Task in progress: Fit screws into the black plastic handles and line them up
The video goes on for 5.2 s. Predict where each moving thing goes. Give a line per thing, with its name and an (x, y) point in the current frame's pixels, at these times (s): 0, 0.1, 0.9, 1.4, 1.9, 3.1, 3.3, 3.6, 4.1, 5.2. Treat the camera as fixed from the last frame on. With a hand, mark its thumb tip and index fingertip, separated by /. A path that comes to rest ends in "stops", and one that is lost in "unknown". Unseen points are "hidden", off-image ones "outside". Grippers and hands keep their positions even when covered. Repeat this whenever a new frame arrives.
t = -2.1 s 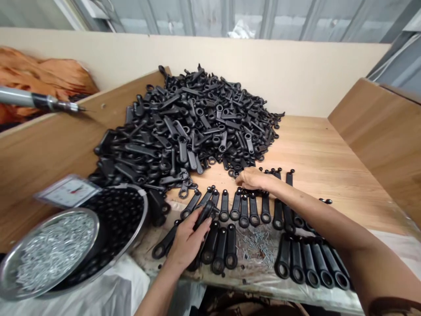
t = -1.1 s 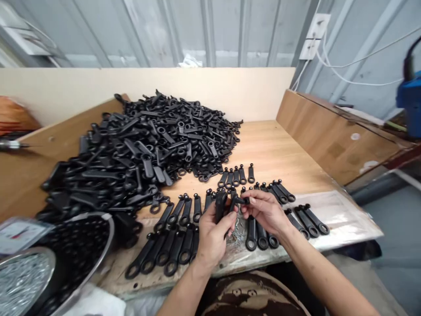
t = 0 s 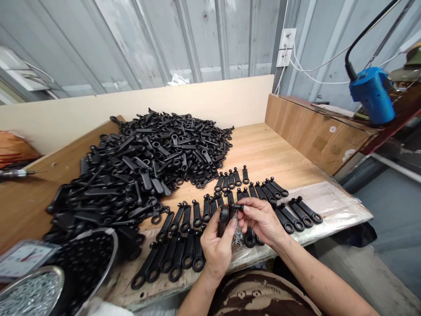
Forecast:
black plastic handle: (232, 211) (234, 212) (244, 209) (258, 166) (254, 174) stops
black plastic handle: (224, 219) (227, 218) (237, 214) (140, 231) (111, 254) (216, 202) (237, 217) (257, 214) hidden (259, 198)
screw with black knob: (239, 207) (241, 208) (244, 196) (255, 158) (251, 166) stops
screw with black knob: hidden hidden hidden hidden hidden (273, 202) (284, 209) (279, 209) (268, 207) (263, 193)
left hand: (234, 220)/(230, 212) (235, 221)/(232, 212) (241, 218)/(239, 199) (156, 222)/(158, 215) (132, 244)/(136, 241) (228, 208)/(226, 205) (246, 217)/(243, 202) (259, 224)/(258, 213) unknown
right hand: (244, 209)/(239, 205) (245, 209)/(240, 206) (247, 196)/(242, 199) (250, 156)/(255, 161) (223, 186)/(224, 184) (277, 207)/(271, 199) (289, 211)/(280, 206) (283, 213)/(276, 206) (272, 207)/(264, 205) (265, 191)/(260, 193)

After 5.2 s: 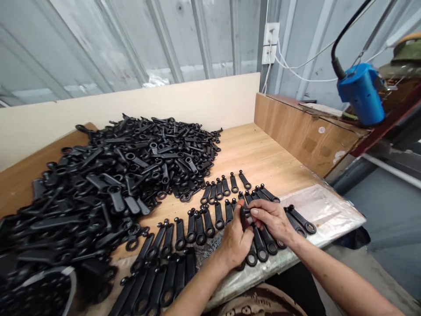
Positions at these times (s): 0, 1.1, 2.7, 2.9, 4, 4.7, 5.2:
black plastic handle: (245, 217) (246, 179) stops
black plastic handle: hidden hidden (98, 220) (135, 201) (130, 280) (121, 265) (219, 252)
screw with black knob: (249, 212) (240, 172) hidden hidden hidden hidden (239, 172)
screw with black knob: hidden hidden hidden hidden hidden (181, 209) (224, 219)
left hand: (252, 225)/(244, 200) (150, 279)/(150, 259) outside outside/(102, 309) (165, 281)/(175, 277) (173, 245)/(176, 241) (239, 233)/(241, 229)
right hand: (251, 210)/(246, 211) (246, 181)/(245, 178) (145, 197)/(150, 201) (165, 186)/(171, 188) (200, 201)/(200, 205) (191, 210)/(191, 210) (247, 242)/(236, 234)

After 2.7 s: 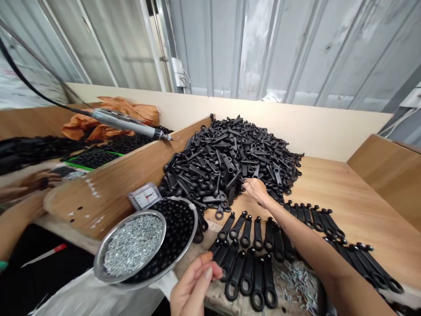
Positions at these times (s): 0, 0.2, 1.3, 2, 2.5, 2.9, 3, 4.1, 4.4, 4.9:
black plastic handle: (236, 185) (261, 185) (255, 272) (264, 243) (347, 278) (374, 299) (378, 303) (394, 289) (399, 262) (350, 226)
screw with black knob: hidden hidden hidden (288, 216) (344, 256) outside outside outside outside (349, 215)
left hand: (209, 267)/(208, 257) (229, 266)/(226, 255) (271, 273)/(271, 275) (285, 244)/(280, 242) (392, 295)/(386, 290) outside outside (405, 300)/(390, 279) (417, 284)/(389, 235) (296, 232)/(273, 214)
right hand: (246, 184)/(245, 189) (268, 184)/(267, 189) (285, 215)/(281, 218) (291, 220)/(288, 220) outside/(398, 295) outside outside outside outside (343, 208)/(350, 217)

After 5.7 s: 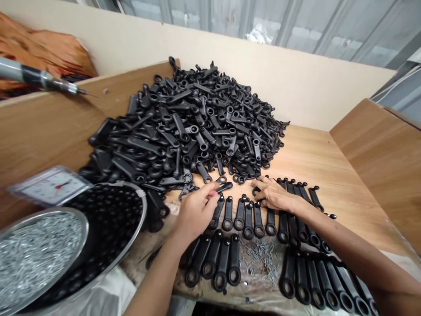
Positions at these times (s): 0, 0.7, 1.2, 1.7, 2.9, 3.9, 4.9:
black plastic handle: (218, 182) (261, 209) (322, 248) (345, 305) (331, 270) (331, 264) hidden
screw with black knob: (255, 191) (344, 241) outside outside (391, 310) (369, 290) hidden
left hand: (217, 196)/(219, 187) (241, 173)/(239, 167) (339, 271)/(329, 247) outside (372, 302)/(367, 281) (353, 288)/(343, 254) (214, 259)/(202, 229)
right hand: (262, 203)/(261, 203) (358, 252)/(346, 237) outside outside outside/(396, 307) (396, 303)/(374, 294) unknown

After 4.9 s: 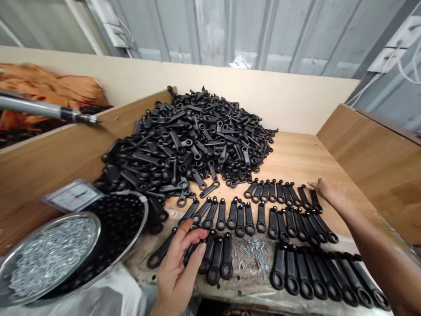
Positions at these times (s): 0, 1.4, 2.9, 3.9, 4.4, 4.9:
black plastic handle: (210, 189) (167, 248) (294, 243) (341, 223) (340, 227) (339, 231)
screw with black knob: hidden hidden (340, 261) (343, 213) (340, 216) (338, 219)
left hand: (201, 244)/(192, 222) (178, 230)/(173, 216) (320, 253)/(320, 239) (281, 232)/(260, 200) (150, 243)/(130, 228) (144, 234)/(135, 224)

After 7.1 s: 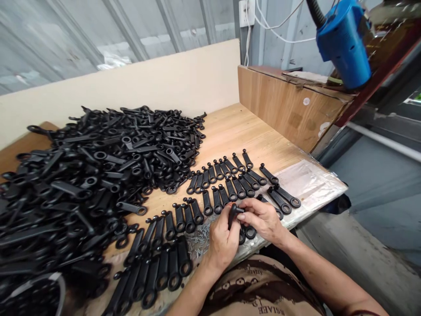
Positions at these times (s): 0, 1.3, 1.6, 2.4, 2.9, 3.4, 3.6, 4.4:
black plastic handle: (233, 216) (237, 227) (251, 174) hidden hidden hidden hidden (262, 190)
black plastic handle: (132, 208) (132, 208) (132, 208) (132, 208) (132, 208) (132, 208) (127, 208) (162, 255)
screw with black knob: (241, 211) (237, 216) (255, 162) hidden hidden hidden hidden (254, 179)
screw with black knob: hidden hidden hidden (176, 201) hidden hidden hidden (213, 263)
left hand: (236, 217)/(237, 205) (232, 224)/(232, 208) (236, 218)/(215, 191) unknown
right hand: (239, 217)/(237, 212) (242, 217)/(235, 217) (260, 163)/(258, 168) (209, 175)/(211, 175) (179, 201)/(184, 202) (145, 209)/(145, 213) (139, 210)/(143, 211) (221, 259)/(216, 256)

